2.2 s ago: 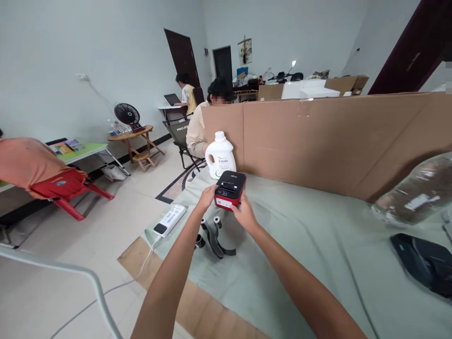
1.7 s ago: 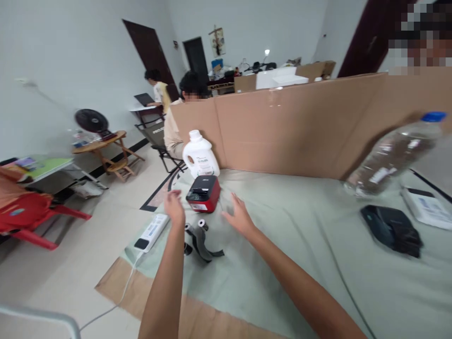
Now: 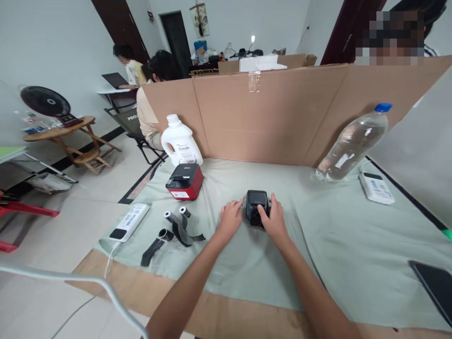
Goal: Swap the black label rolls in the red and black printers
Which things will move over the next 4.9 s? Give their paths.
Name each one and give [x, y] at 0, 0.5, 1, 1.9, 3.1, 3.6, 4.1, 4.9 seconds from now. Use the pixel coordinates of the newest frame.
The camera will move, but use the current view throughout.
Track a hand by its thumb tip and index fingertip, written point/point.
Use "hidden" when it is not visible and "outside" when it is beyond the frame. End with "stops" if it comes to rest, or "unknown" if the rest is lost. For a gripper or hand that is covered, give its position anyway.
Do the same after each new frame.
black label roll with white core: hidden hidden hidden hidden [260, 181] [258, 177] [199, 199] [198, 207]
black label roll with white core: [184, 213] [184, 213] [184, 213] [184, 213] [184, 213] [184, 213] [184, 213] [181, 222]
left hand: [237, 212]/[244, 201] [239, 211]/[247, 200] [239, 211]/[247, 201] [241, 206]/[247, 201] [248, 208]/[247, 200] stops
right hand: [259, 206]/[270, 194] [263, 210]/[265, 200] [262, 209]/[264, 200] [264, 209]/[263, 200] [265, 185]/[262, 178] [260, 177]/[259, 173] [196, 198]/[196, 193] [164, 219]/[165, 213]

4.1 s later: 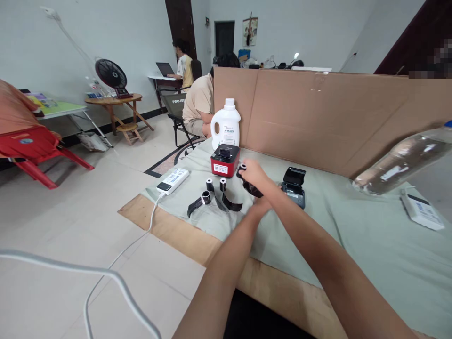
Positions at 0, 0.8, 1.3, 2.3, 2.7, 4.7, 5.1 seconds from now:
red and black label printer: [225, 160] [225, 160] [225, 160] [225, 160] [225, 160] [231, 155] [288, 177]
small black label printer: [293, 191] [293, 193] [292, 193] [291, 196] [287, 201] [396, 227] [396, 227]
black label roll with white core: [243, 173] [238, 183] stops
black label roll with white core: [223, 186] [219, 191] [317, 170] [295, 189] hidden hidden hidden
left hand: [285, 195]/[281, 188] [287, 194]/[283, 188] [285, 194]/[282, 185] [284, 205]/[293, 204] [282, 207]/[293, 206] [224, 151]/[224, 155] [279, 179]/[279, 175]
right hand: [241, 171]/[240, 168] [207, 183]/[208, 179] [318, 173]/[311, 170] [301, 179]/[299, 173] [292, 189]/[291, 181] [233, 159]/[246, 141] [289, 189]/[310, 172]

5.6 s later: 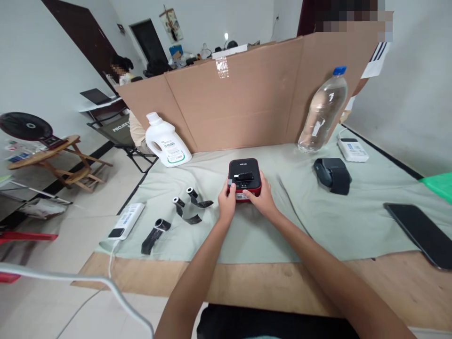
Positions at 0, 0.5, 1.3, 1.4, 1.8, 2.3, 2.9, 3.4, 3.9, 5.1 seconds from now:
black label roll with white core: hidden hidden [245, 180] [245, 180] [245, 180] [245, 180] [245, 180] [243, 170] [153, 178] [165, 207]
left hand: [232, 184]/[231, 177] [232, 190]/[234, 185] [231, 189]/[234, 183] [231, 190]/[235, 184] [231, 191]/[235, 184] [230, 190]/[234, 184] [231, 190]/[234, 184] [232, 189]/[235, 182] stops
right hand: [244, 191]/[258, 170] [247, 192]/[259, 172] [247, 191]/[258, 172] [247, 191]/[258, 173] [248, 191]/[257, 174] [248, 192]/[257, 174] [247, 166]/[242, 167] [249, 176]/[247, 173] [151, 180]/[152, 177] [172, 203]/[172, 203]

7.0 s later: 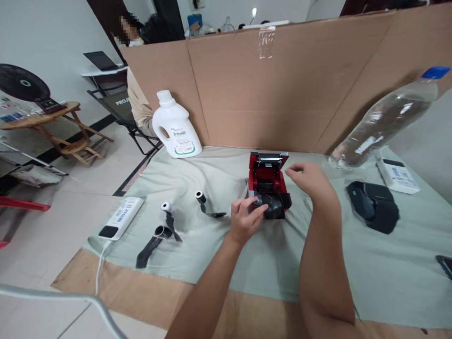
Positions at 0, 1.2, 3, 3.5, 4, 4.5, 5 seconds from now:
red and black label printer: [268, 186] [269, 190] [182, 168] stops
small black label printer: [373, 205] [373, 205] [366, 204] [321, 201] [253, 200] stops
left hand: [259, 210]/[266, 206] [260, 206]/[249, 184] [300, 252]/[307, 237] [297, 253]/[301, 239] [300, 259]/[301, 248] [287, 254]/[283, 251] [240, 197]/[244, 186]
right hand: [285, 170]/[282, 173] [290, 198]/[283, 186] [357, 190]/[379, 181] [309, 190]/[324, 184] [243, 191]/[257, 181] [251, 183]/[258, 176] [264, 183]/[261, 179]

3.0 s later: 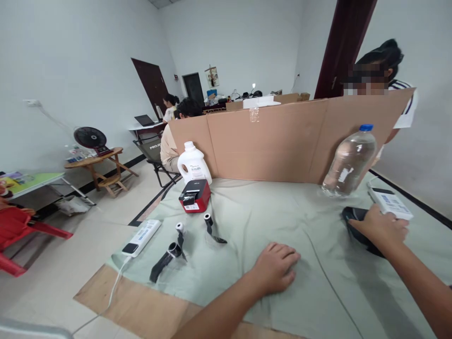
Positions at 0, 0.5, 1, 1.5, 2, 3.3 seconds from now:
small black label printer: [359, 227] [312, 223] [250, 223] [254, 221] [256, 218] [251, 219]
left hand: [297, 271]/[303, 256] [295, 274]/[299, 259] [300, 282]/[302, 272] [286, 276]/[283, 273] [242, 220]/[246, 211] [241, 221]/[246, 213]
right hand: [348, 214]/[366, 205] [301, 212]/[315, 208] [245, 214]/[257, 206] [251, 206]/[258, 202] [263, 207]/[261, 205] [263, 207]/[263, 205]

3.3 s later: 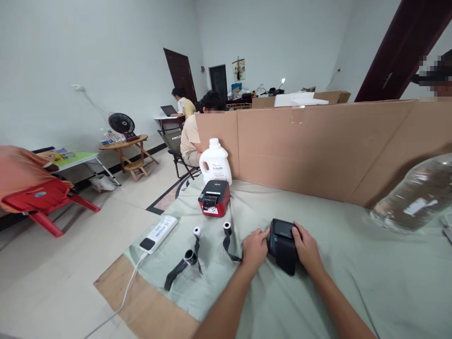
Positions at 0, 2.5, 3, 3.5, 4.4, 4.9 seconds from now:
small black label printer: [282, 244] [282, 234] stops
black label roll with white core: [227, 230] hidden [227, 231] [276, 219] [283, 230] [283, 239]
right hand: [294, 228]/[291, 222] [204, 232]/[208, 234] [223, 226]/[226, 227] [283, 220]/[279, 213] [288, 224]/[283, 225] [293, 215]/[292, 207]

